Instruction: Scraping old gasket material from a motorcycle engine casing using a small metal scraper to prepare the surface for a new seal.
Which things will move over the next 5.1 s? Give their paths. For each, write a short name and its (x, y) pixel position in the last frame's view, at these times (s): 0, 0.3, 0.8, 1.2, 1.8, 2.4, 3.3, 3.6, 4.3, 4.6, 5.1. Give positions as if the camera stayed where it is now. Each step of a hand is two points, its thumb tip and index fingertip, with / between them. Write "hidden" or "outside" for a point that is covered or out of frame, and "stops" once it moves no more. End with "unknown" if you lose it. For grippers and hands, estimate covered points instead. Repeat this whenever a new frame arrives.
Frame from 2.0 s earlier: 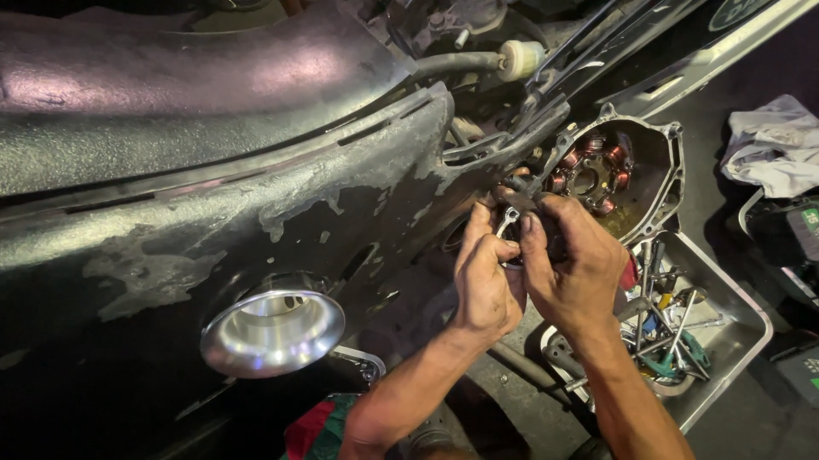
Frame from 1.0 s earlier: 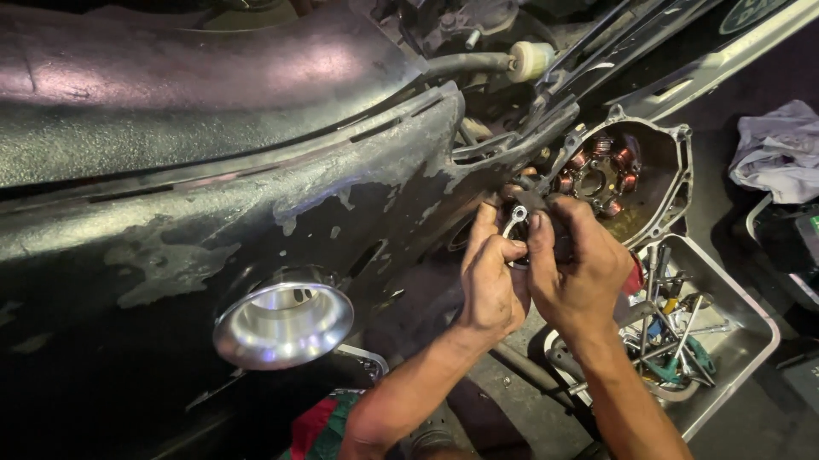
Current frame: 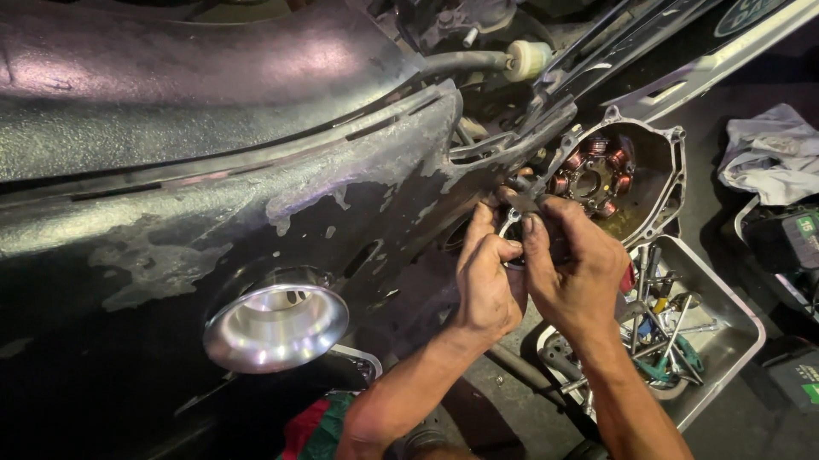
engine stator cover with copper coils: (598, 187) (602, 185) (599, 186) (598, 186) (598, 185) (600, 188) (599, 187) (599, 187) (596, 197) (613, 201) (626, 202)
flat metal scraper blade: (523, 203) (530, 199) (528, 203) (525, 204) (524, 202) (520, 212) (516, 217) (523, 207) (605, 185) (661, 190) (624, 232)
left hand: (518, 243)/(499, 185) (520, 242)/(502, 181) (522, 243)/(504, 185) (521, 245)/(502, 186) (518, 243)/(498, 182) (521, 248)/(508, 188) (519, 250)/(504, 193) (513, 251)/(500, 198) (528, 249)/(518, 198) (522, 220)/(516, 206) (513, 215)/(512, 194)
right hand: (533, 223)/(534, 215) (539, 218)/(540, 212) (537, 216)/(534, 213) (532, 222)/(531, 217) (532, 219)/(533, 214) (532, 227)/(531, 220) (528, 231)/(525, 223) (535, 229)/(536, 219) (613, 201)/(611, 208) (669, 206)/(662, 208) (626, 248)/(619, 235)

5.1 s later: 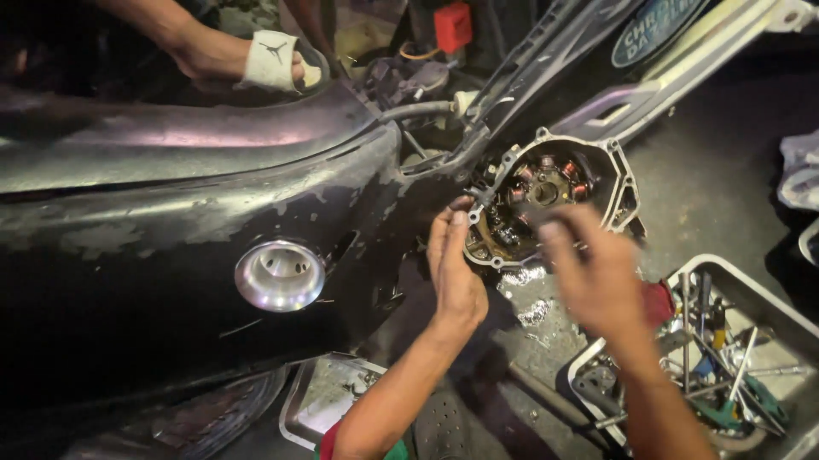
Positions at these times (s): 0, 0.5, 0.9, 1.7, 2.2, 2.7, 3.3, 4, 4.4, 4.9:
flat metal scraper blade: (540, 217) (496, 207) (492, 210) (496, 208) (496, 213) (496, 212) (490, 213) (538, 189) (556, 162) (530, 148)
left hand: (460, 213)/(466, 201) (467, 213)/(466, 198) (467, 212)/(468, 199) (469, 214)/(471, 203) (468, 212)/(471, 201) (469, 213)/(472, 201) (467, 214)/(470, 204) (467, 215)/(468, 199) (488, 204)/(474, 198) (498, 199)/(502, 194)
right hand: (542, 230)/(538, 221) (507, 217)/(513, 214) (504, 221)/(508, 216) (507, 220)/(512, 216) (509, 227)/(514, 224) (508, 224)/(513, 223) (500, 225)/(507, 223) (546, 202)/(547, 195) (562, 182)/(562, 162) (542, 160)/(540, 157)

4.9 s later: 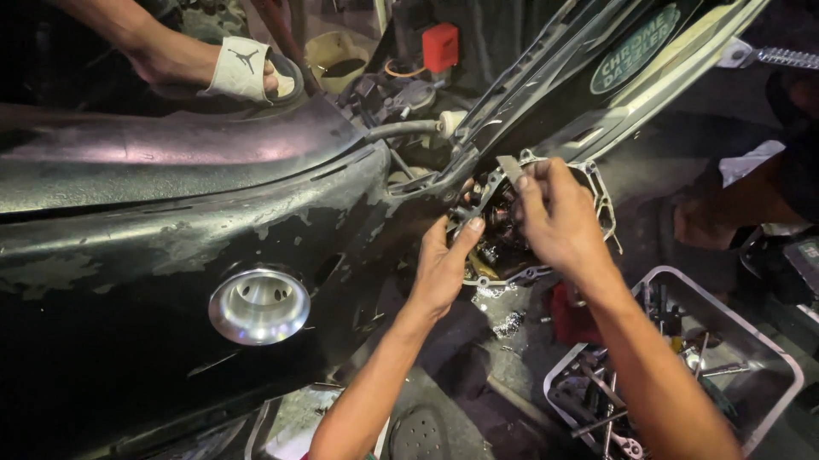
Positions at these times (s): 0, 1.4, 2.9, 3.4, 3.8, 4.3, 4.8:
flat metal scraper blade: (512, 170) (531, 162) (523, 172) (520, 175) (524, 171) (518, 172) (636, 127)
left hand: (483, 221)/(485, 215) (484, 229)/(472, 211) (477, 230)/(469, 212) (480, 227)/(473, 209) (483, 230)/(470, 213) (479, 231)/(469, 211) (488, 259)/(446, 223)
right hand: (524, 182)/(521, 179) (534, 176)/(524, 180) (525, 185)/(516, 191) (525, 188)/(515, 190) (528, 184)/(517, 187) (522, 186)/(511, 189) (637, 144)/(627, 134)

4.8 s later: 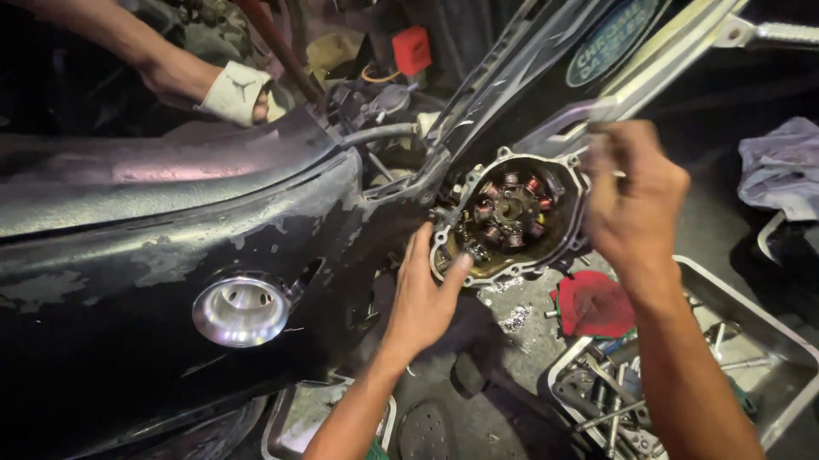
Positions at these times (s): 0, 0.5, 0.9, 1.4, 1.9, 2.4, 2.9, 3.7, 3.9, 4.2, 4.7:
engine stator cover with copper coils: (512, 215) (526, 224) (528, 216) stops
flat metal scraper blade: (598, 125) (506, 177) (513, 170) stops
left hand: (464, 259)/(428, 225) (506, 200)/(489, 168) (508, 180)/(482, 170) stops
right hand: (600, 142)/(590, 133) (523, 196)/(519, 182) (531, 190)/(527, 176) (533, 188)/(530, 177) (531, 188)/(529, 177) (533, 188)/(529, 179) (533, 189)/(529, 178) (532, 185)/(529, 181) (532, 188)/(528, 183) (529, 186)/(526, 179) (529, 187)/(527, 175)

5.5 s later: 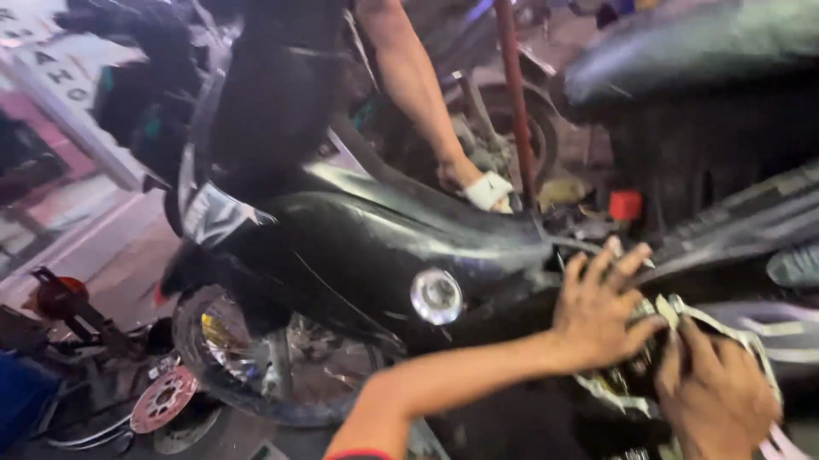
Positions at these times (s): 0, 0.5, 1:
engine stator cover with copper coils: (659, 362) (669, 382) (685, 386)
flat metal scraper blade: (668, 313) (665, 328) (682, 336)
left hand: (660, 323)/(637, 298) (664, 351)/(632, 268) (679, 355)/(649, 314)
right hand: (683, 334)/(686, 318) (689, 348)/(684, 332) (705, 359)/(700, 342)

